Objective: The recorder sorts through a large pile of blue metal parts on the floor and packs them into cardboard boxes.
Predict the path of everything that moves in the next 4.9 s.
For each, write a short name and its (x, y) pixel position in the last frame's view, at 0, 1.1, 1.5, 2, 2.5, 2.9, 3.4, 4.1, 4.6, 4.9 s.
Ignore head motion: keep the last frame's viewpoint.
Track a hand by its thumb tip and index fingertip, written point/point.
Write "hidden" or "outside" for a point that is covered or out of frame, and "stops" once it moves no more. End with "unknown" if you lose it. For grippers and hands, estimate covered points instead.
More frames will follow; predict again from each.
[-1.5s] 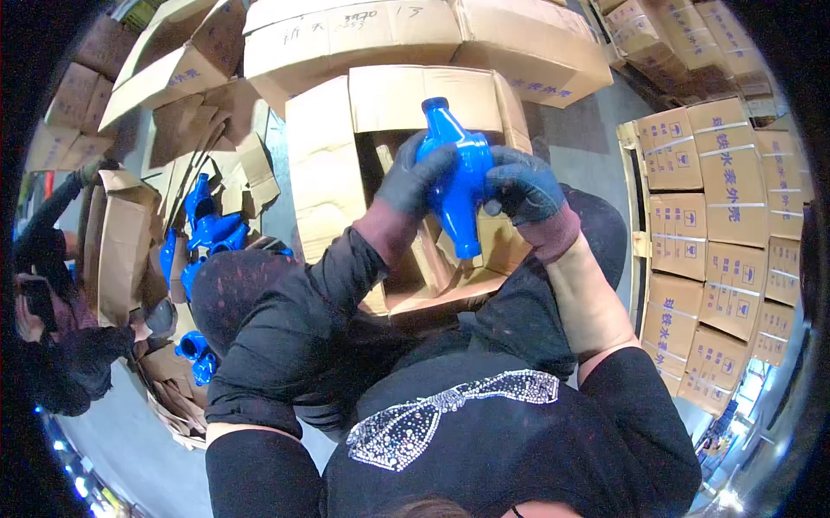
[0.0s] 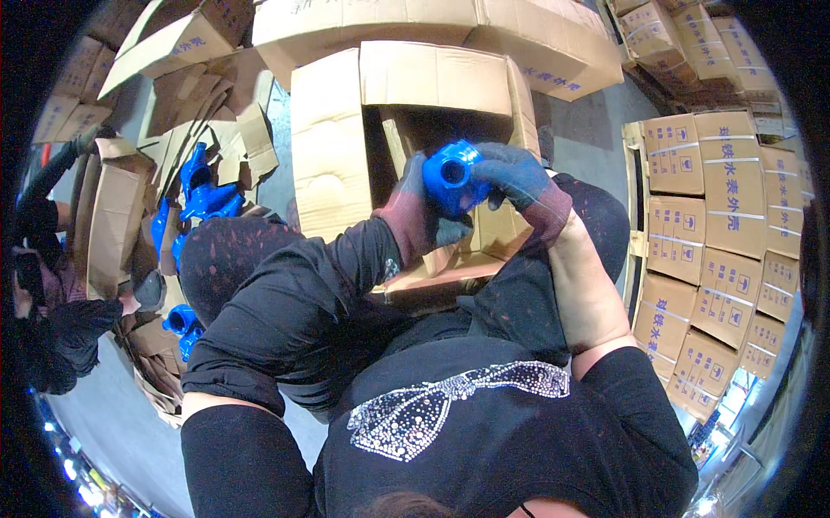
blue metal water meter housing: (455, 179) (455, 182) (453, 179) (454, 180) (453, 177) (457, 160) (385, 76) (210, 152) stops
left hand: (426, 146)/(470, 174) (435, 153)/(465, 182) (438, 156)/(466, 174) (443, 158)/(467, 179) (435, 157)/(466, 176) (438, 126)/(477, 142) (404, 115)/(409, 137) (217, 164)/(220, 165) (244, 173)/(232, 170) (222, 145)/(231, 136)
right hand: (471, 168)/(460, 160) (467, 165)/(458, 165) (465, 167)/(456, 165) (467, 170)/(458, 161) (468, 173)/(455, 165) (480, 164)/(473, 139) (507, 113)/(508, 78) (471, 163)/(479, 159) (494, 159)/(498, 160) (492, 164)/(495, 165)

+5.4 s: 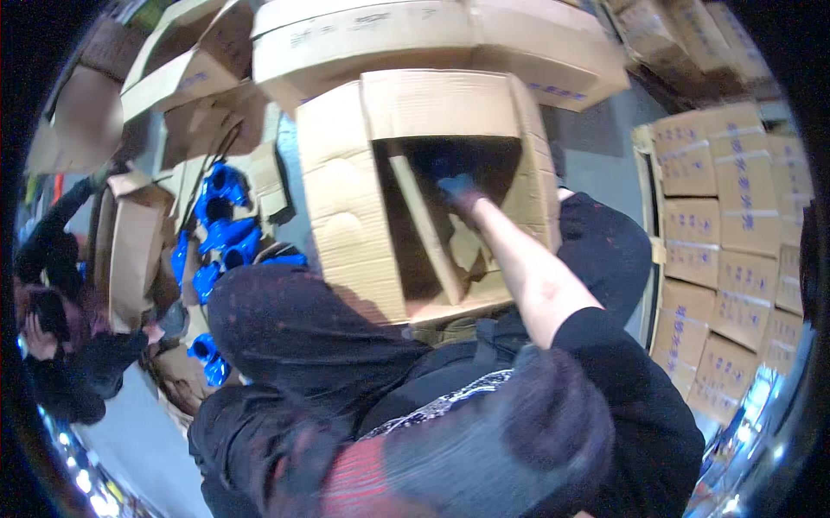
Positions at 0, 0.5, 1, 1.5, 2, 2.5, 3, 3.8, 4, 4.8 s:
blue metal water meter housing: (445, 172) (447, 179) (458, 212) (463, 213) (462, 210) (466, 207) (469, 186) (447, 173) (450, 174) (436, 183)
left hand: (550, 454)/(577, 426) (404, 172)/(409, 169) (485, 220)/(471, 181) (491, 242)/(479, 215) (492, 236)/(482, 208) (493, 238)/(484, 211) (476, 200)/(458, 164) (378, 153)/(400, 151) (386, 152)/(405, 152) (370, 142)/(392, 144)
right hand: (437, 182)/(438, 188) (479, 193)/(470, 167) (441, 239)/(441, 188) (451, 225)/(446, 195) (454, 222)/(448, 195) (456, 216)/(449, 189) (478, 188)/(478, 163) (527, 167)/(504, 153) (517, 173)/(492, 171) (499, 218)/(503, 181)

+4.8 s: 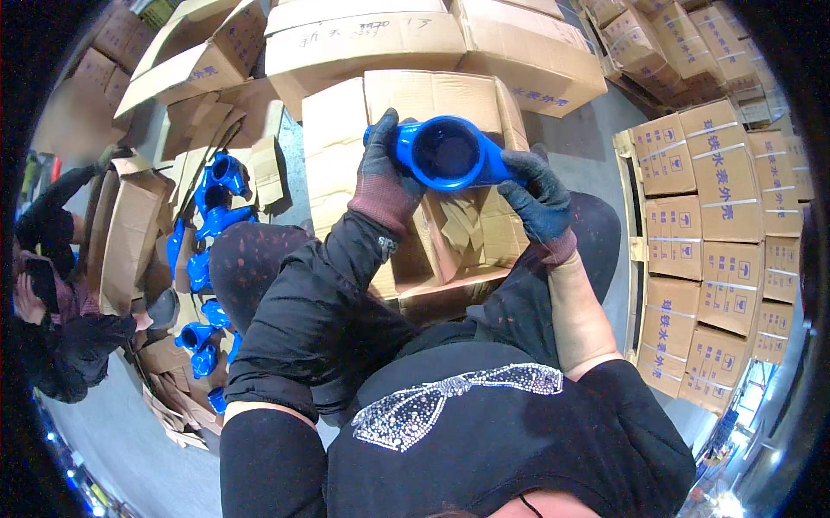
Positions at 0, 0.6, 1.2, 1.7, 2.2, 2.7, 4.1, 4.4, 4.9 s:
blue metal water meter housing: (446, 154) (409, 116) (133, 252) (190, 295) (193, 296) hidden (195, 305) stops
left hand: (390, 114)/(409, 119) (437, 106)/(415, 89) (119, 246)/(143, 177) (179, 306)/(181, 294) (212, 293)/(203, 298) (204, 269)/(207, 266) (487, 221)/(469, 160) stops
right hand: (501, 189)/(505, 156) (474, 177)/(470, 140) (453, 168)/(437, 153) (426, 182)/(421, 176) (476, 149)/(477, 146) (483, 170)/(483, 163) (495, 222)/(481, 193) (491, 223)/(481, 198) (489, 224)/(482, 201)

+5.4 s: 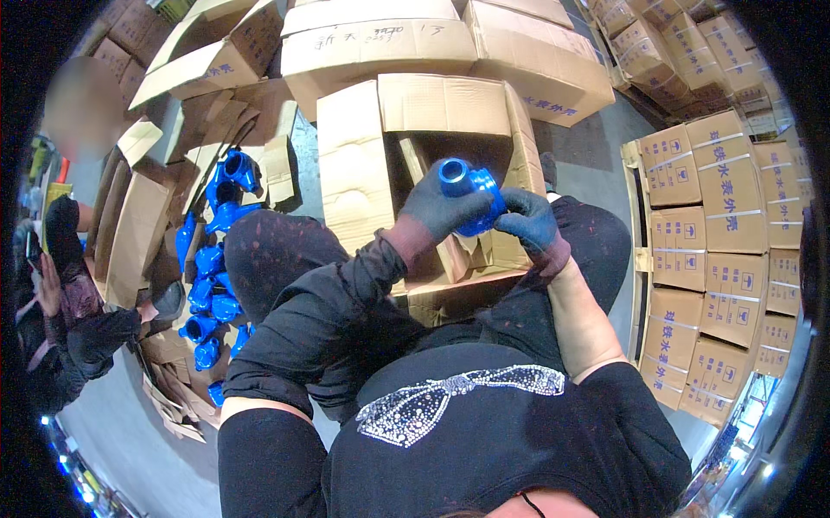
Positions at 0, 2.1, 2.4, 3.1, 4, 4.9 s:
blue metal water meter housing: (471, 197) (290, 431) (278, 430) (269, 444) (269, 444) hidden
open cardboard box with divider: (432, 190) (432, 190) (432, 190) (445, 184) (410, 83) outside
left hand: (488, 200)/(471, 171) (301, 419)/(298, 425) (288, 404)/(284, 402) (234, 346)/(239, 339) (307, 315)/(297, 271) unknown
right hand: (497, 225)/(488, 210) (443, 180)/(430, 172) (442, 207)/(433, 197) (522, 231)/(525, 230) (547, 160)/(546, 152) unknown

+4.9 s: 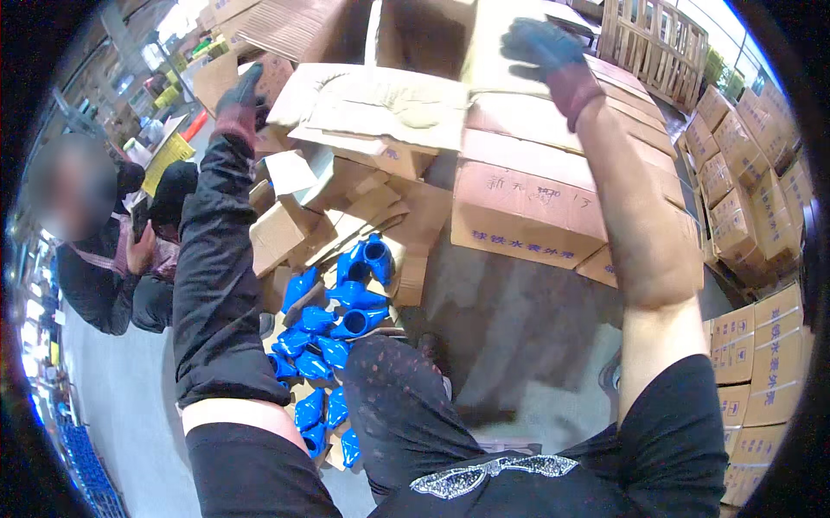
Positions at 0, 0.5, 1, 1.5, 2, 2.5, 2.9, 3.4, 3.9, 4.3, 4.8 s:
open cardboard box with divider: (389, 65) (377, 79) stops
cardboard box of blue parts with handwriting: (529, 194) (529, 194) (529, 194) (529, 194) (529, 194) (536, 196) (539, 201) (531, 221) (529, 222) (516, 237) (511, 235)
small low stool: (508, 448) (508, 448) (498, 445) (509, 435) (536, 332) (543, 339) hidden hidden hidden hidden hidden
left hand: (262, 68)/(264, 79) (388, 263)/(390, 264) (602, 325)/(600, 312) (584, 306)/(574, 294) (560, 220)/(553, 211) (478, 184)/(466, 182) (476, 167)/(461, 150) (478, 153)/(479, 149) (478, 166)/(475, 166) (440, 208)/(434, 206) (428, 211)/(410, 209)
right hand: (524, 37)/(511, 27) (524, 357)/(521, 357) (462, 460)/(463, 459) (529, 464)/(526, 464) (525, 368)/(517, 368) (520, 178)/(528, 170) (518, 202)/(518, 204) (494, 254)/(495, 245) (515, 265)/(514, 266) (545, 285)/(546, 286) (615, 239)/(627, 220)

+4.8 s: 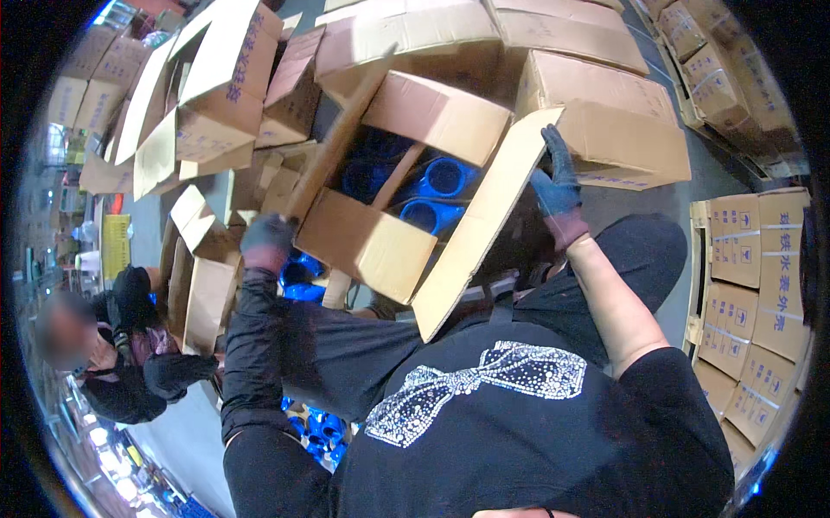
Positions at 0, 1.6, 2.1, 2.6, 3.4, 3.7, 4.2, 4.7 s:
cardboard box of blue parts with handwriting: (405, 188) (462, 149) (453, 138) (433, 152) (436, 173) (438, 175) (440, 164) (450, 158)
small low stool: hidden (489, 287) (456, 313) stops
left hand: (295, 222)/(282, 226) (500, 251)/(500, 245) (478, 208)/(469, 184) (368, 194)/(337, 184) (421, 275)/(417, 261) (446, 309)/(432, 265) (442, 264)/(447, 246) (448, 246)/(453, 237)
right hand: (530, 164)/(544, 131) (530, 119)/(525, 115) (549, 113)/(550, 85) (540, 150)/(541, 119) (521, 254)/(527, 253) (509, 294)/(511, 290) (484, 272)/(486, 267) (546, 171)/(548, 164)

